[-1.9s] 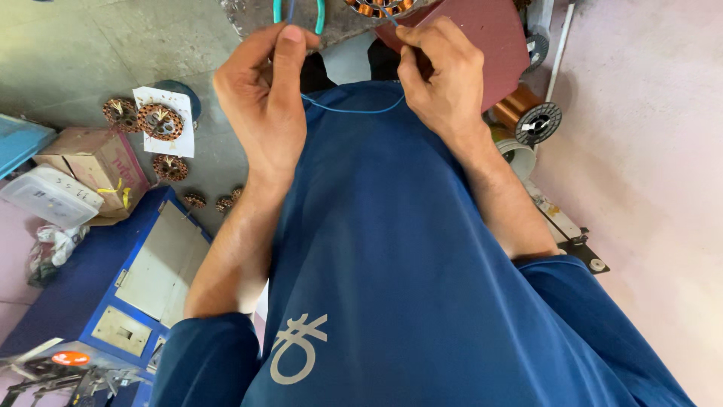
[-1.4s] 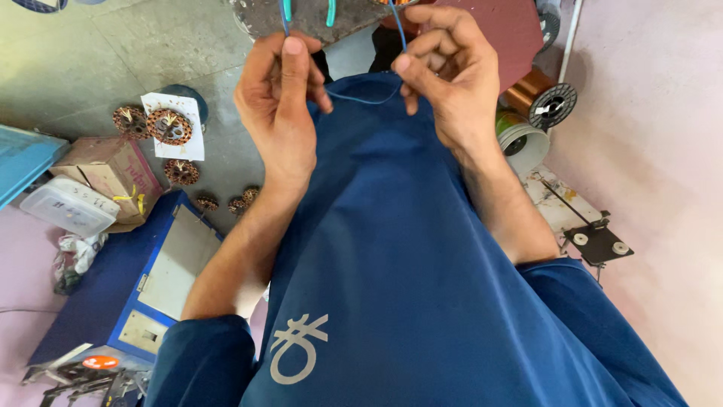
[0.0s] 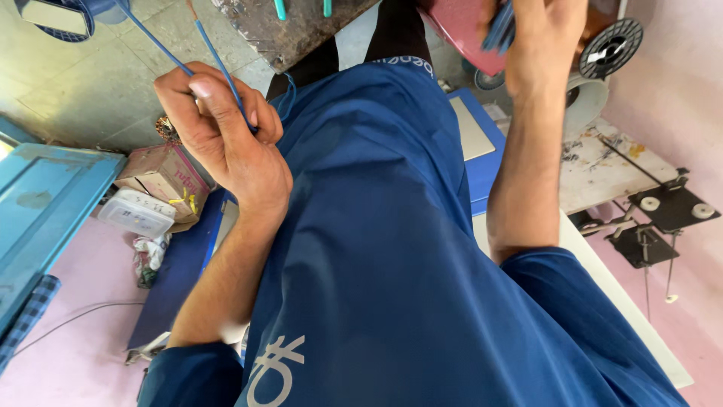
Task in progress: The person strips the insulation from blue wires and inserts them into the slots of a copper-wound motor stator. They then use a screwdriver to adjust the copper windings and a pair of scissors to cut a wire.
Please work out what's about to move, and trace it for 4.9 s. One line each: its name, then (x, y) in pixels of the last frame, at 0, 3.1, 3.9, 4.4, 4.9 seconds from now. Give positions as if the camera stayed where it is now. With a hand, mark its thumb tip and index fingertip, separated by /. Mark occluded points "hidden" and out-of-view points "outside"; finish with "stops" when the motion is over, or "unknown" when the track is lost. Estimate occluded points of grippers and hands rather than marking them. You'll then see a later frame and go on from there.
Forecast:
blue twin-lead wire: (232, 88) (255, 76) (359, 63) (344, 118) (321, 98)
left hand: (200, 81)/(220, 99) (234, 82)/(253, 97) (366, 77)/(350, 90) (333, 51)/(318, 76) (294, 50)/(289, 77)
right hand: outside outside (394, 103)/(403, 97) (468, 47)/(475, 41) (387, 19)/(386, 9)

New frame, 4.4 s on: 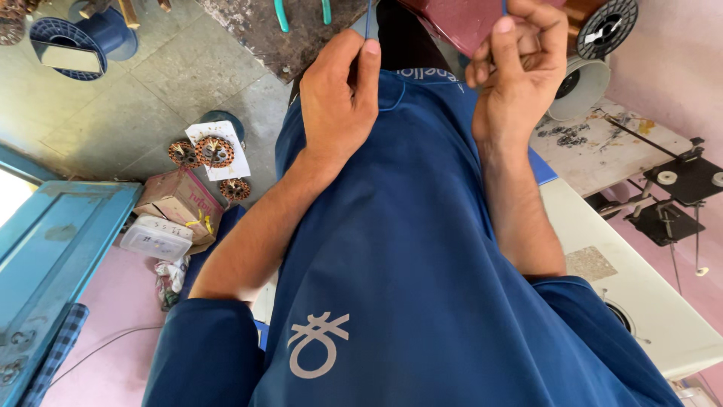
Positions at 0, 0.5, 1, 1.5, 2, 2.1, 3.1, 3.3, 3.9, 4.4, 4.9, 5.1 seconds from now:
blue twin-lead wire: (384, 107) (363, 89) (364, 85) (374, 92) (374, 93) (373, 92) (372, 93) (373, 93) (374, 92) (376, 91) (378, 89) (382, 89)
left hand: (373, 41)/(358, 68) (337, 42)/(331, 71) (329, 36)/(324, 67) (311, 1)/(308, 36) outside outside outside outside outside outside outside/(320, 19) (343, 13)/(326, 46)
right hand: (505, 22)/(512, 15) (424, 3)/outside (434, 3)/outside (432, 11)/outside (429, 17)/(433, 11) (429, 18)/(430, 5) (430, 21)/(428, 2) (430, 17)/(427, 2) (431, 16)/(427, 0) (428, 10)/(431, 2) (444, 3)/outside (440, 0)/outside

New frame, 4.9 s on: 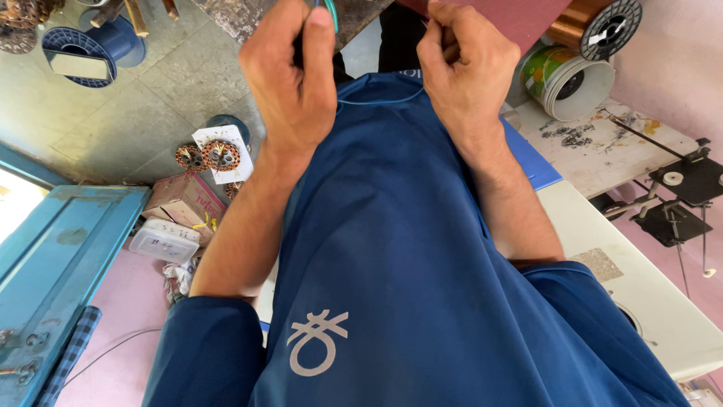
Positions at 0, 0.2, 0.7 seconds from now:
left hand: (318, 10)/(314, 39) (337, 33)/(321, 64) (366, 32)/(345, 61)

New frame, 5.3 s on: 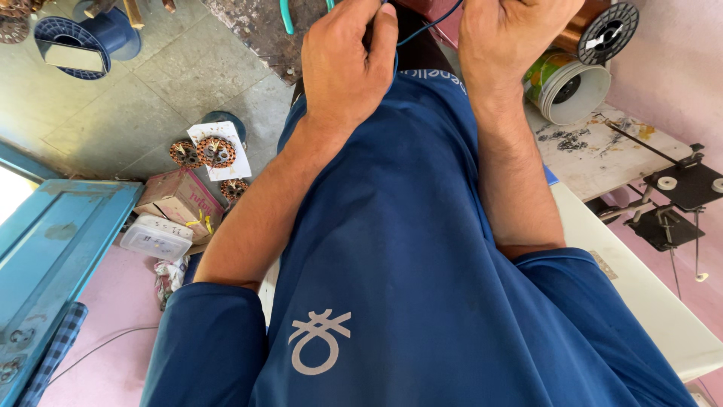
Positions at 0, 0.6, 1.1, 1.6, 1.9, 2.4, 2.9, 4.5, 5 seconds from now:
blue twin-lead wire: (412, 36) (412, 38) (403, 54) (278, 35) (133, 27) (28, 84) (154, 104) outside hidden
copper-wound motor stator: hidden hidden hidden outside outside outside (321, 230) (236, 276) (223, 294)
left hand: (388, 5)/(379, 22) (385, 7)/(381, 22) (373, 21)/(358, 49) (264, 50)/(284, 52) (169, 82)/(208, 91) (89, 125)/(141, 100) (181, 132)/(247, 119) (20, 245)/(82, 215) (7, 249)/(74, 208)

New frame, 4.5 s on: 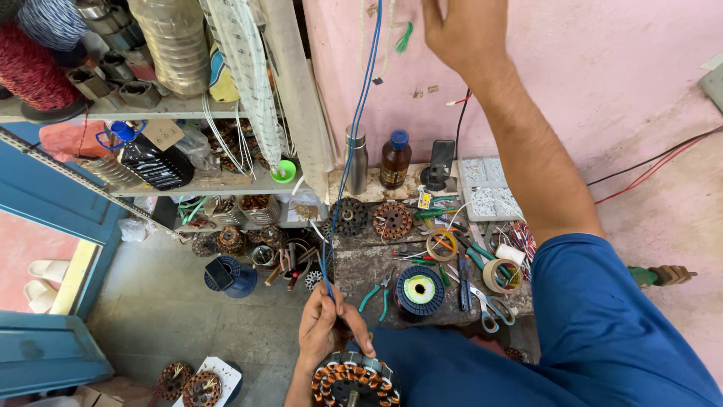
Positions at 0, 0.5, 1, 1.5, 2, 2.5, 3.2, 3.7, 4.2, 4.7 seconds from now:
blue twin-lead wire: (330, 243) (367, 227) (360, 305) (360, 308) (360, 270) (361, 274) (327, 288) stops
copper-wound motor stator: (354, 387) (360, 379) (365, 389) (360, 383) (384, 377) (387, 381) (385, 362) (374, 335) (387, 326) (405, 313)
left hand: (323, 297)/(337, 308) (343, 293)/(355, 302) (358, 324)/(371, 332) (358, 321)/(371, 312) (392, 294)/(338, 246) (356, 278)/(353, 263) (353, 332)/(415, 342) (336, 318)/(386, 301) (351, 323)/(397, 290) (391, 358)/(409, 290)

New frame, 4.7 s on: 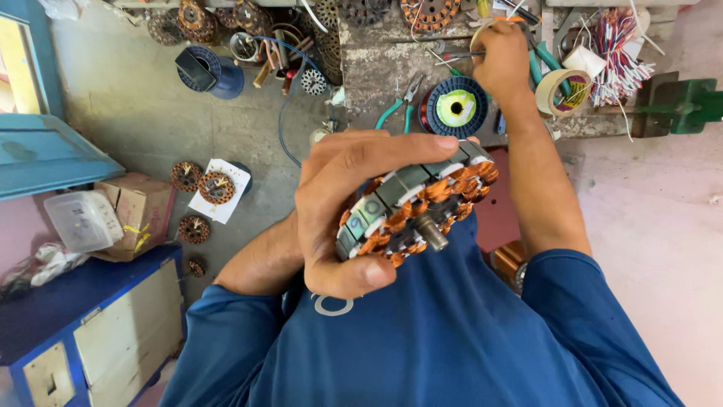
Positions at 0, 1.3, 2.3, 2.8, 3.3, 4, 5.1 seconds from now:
copper-wound motor stator: (418, 203) (373, 193) (395, 165) (406, 175) (419, 186) (424, 184) (410, 159)
green-handled screwdriver: hidden hidden (673, 190) (685, 158) (648, 160) (687, 204) (598, 180)
left hand: (383, 267)/(433, 141) (265, 230)/(346, 94) (330, 237)/(380, 82) (341, 233)/(406, 87) (332, 235)/(413, 95) (330, 224)/(420, 84) (321, 205)/(389, 43)
right hand: (479, 59)/(477, 47) (448, 61)/(446, 51) (692, 199)/(702, 199) (721, 195)/(692, 176) outside/(708, 150) outside/(701, 72) (591, 143)/(517, 126)

